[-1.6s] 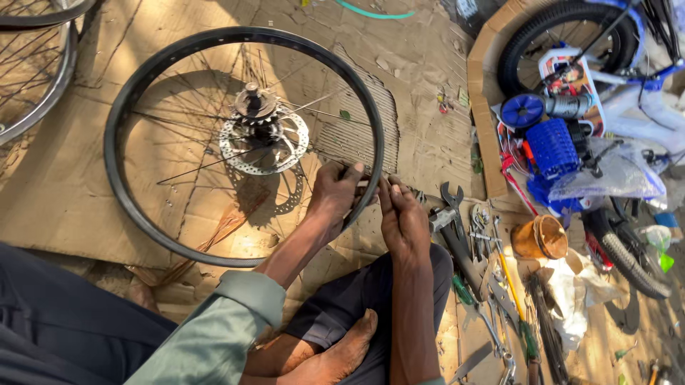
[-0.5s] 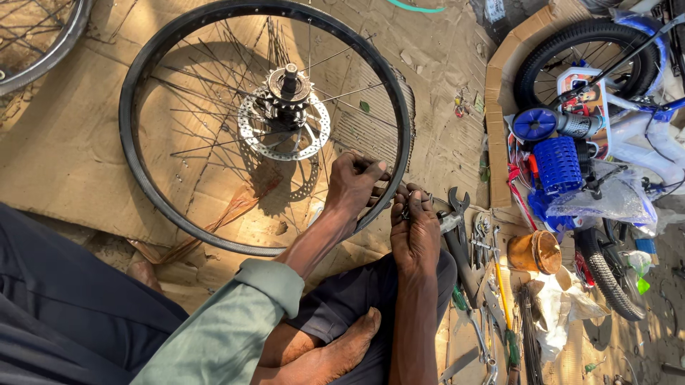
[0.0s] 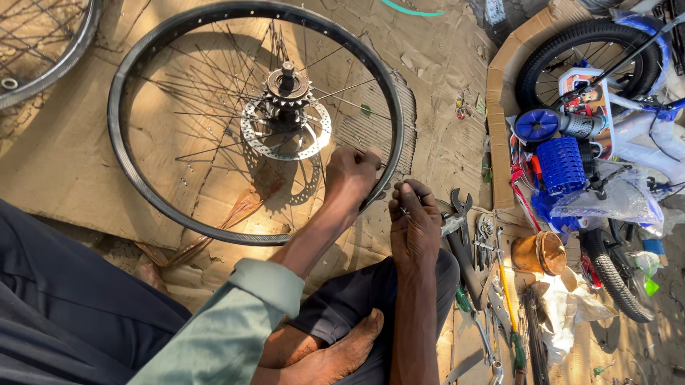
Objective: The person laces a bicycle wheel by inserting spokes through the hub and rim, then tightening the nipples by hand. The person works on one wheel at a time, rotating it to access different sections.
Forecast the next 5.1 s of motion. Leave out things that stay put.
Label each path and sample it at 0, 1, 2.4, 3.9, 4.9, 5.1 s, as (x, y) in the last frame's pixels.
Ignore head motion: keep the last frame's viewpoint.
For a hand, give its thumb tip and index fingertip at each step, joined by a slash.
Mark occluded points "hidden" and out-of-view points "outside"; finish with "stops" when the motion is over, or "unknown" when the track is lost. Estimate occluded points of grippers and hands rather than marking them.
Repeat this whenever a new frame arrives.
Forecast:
left hand: (376, 154)/(376, 168) (372, 151)/(363, 159) (339, 150)/(336, 151) (382, 166)/(375, 165) (367, 148)/(357, 149) (366, 147)/(355, 147)
right hand: (409, 190)/(409, 185) (400, 185)/(402, 177) (403, 169)/(405, 162) (405, 200)/(407, 194) (402, 169)/(392, 165) (405, 170)/(391, 171)

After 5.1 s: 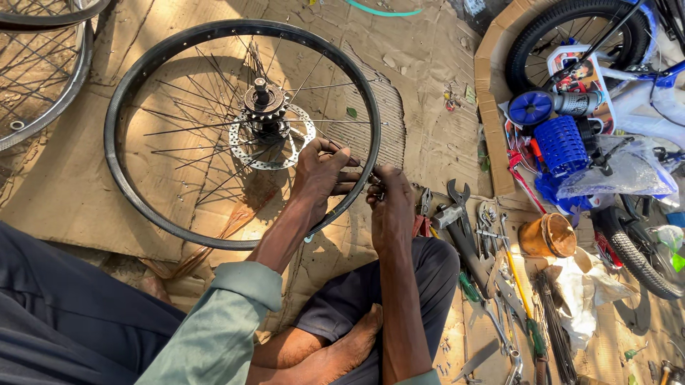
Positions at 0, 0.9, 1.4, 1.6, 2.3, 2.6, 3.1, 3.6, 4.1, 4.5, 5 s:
black bicycle wheel with disc hub and spokes: (253, 130) (265, 127) (274, 125) (273, 131) (274, 131) (275, 130) (279, 133) (273, 134) (274, 139) (275, 135) (302, 131)
left hand: (347, 149)/(338, 151) (323, 144)/(315, 152) (259, 158)/(248, 133) (288, 175)/(272, 172) (235, 114)/(236, 110) (245, 105)/(240, 92) (255, 135)/(251, 136) (296, 145)/(294, 150) (265, 146)/(280, 151) (311, 195)/(286, 169) (401, 379)/(397, 339)
right hand: (389, 167)/(377, 169) (395, 168)/(374, 189) (368, 183)/(374, 181) (368, 180)/(376, 175) (372, 186)/(375, 179) (371, 185)/(371, 181) (381, 183)/(382, 173) (385, 183)/(381, 172) (383, 182)/(378, 175) (381, 177)/(379, 167) (398, 177)/(385, 180)

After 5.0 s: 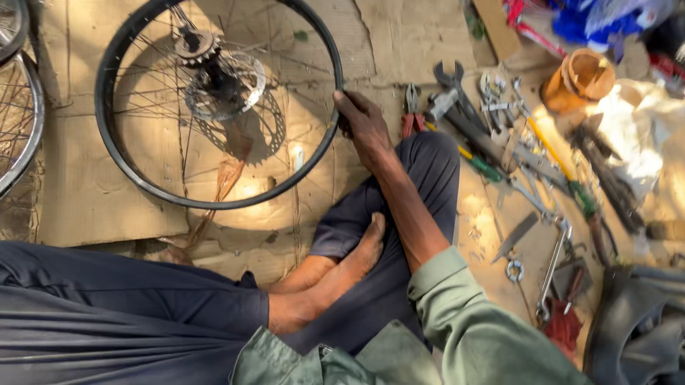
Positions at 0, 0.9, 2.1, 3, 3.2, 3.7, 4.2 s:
black bicycle wheel with disc hub and spokes: (221, 90) (239, 90) (230, 89) (231, 98) (228, 92) (208, 94) (205, 100)
left hand: (371, 288)/(358, 253) (371, 282)/(356, 256) (380, 274)/(365, 257) (180, 360)/(161, 345) (151, 176)/(139, 178) (222, 89)/(238, 94) (223, 109)/(235, 109)
right hand: (339, 96)/(334, 105) (352, 109)/(350, 112) (341, 118)/(341, 120) (333, 126)/(343, 128) (334, 115)/(345, 121) (319, 114)/(332, 118) (321, 116)/(331, 118)

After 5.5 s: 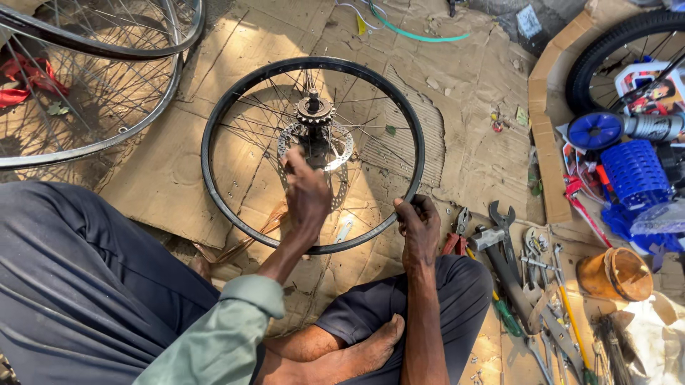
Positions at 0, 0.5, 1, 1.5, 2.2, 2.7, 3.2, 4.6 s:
black bicycle wheel with disc hub and spokes: (312, 148) (312, 147) (300, 149) (299, 147) (299, 151) (303, 151) (301, 150) (307, 146)
left hand: (311, 171)/(310, 157) (347, 163)/(360, 164) (377, 192)/(376, 187) (389, 179)/(394, 174) (390, 176)/(390, 167) (390, 178)/(390, 169) (389, 177)/(390, 169) (403, 177)/(403, 160)
right hand: (400, 202)/(403, 203) (398, 202)/(401, 203) (401, 182)/(403, 184) (417, 165)/(408, 171) (424, 197)/(425, 191) (405, 199)/(411, 193) (406, 191)/(412, 187) (403, 196)/(404, 190)

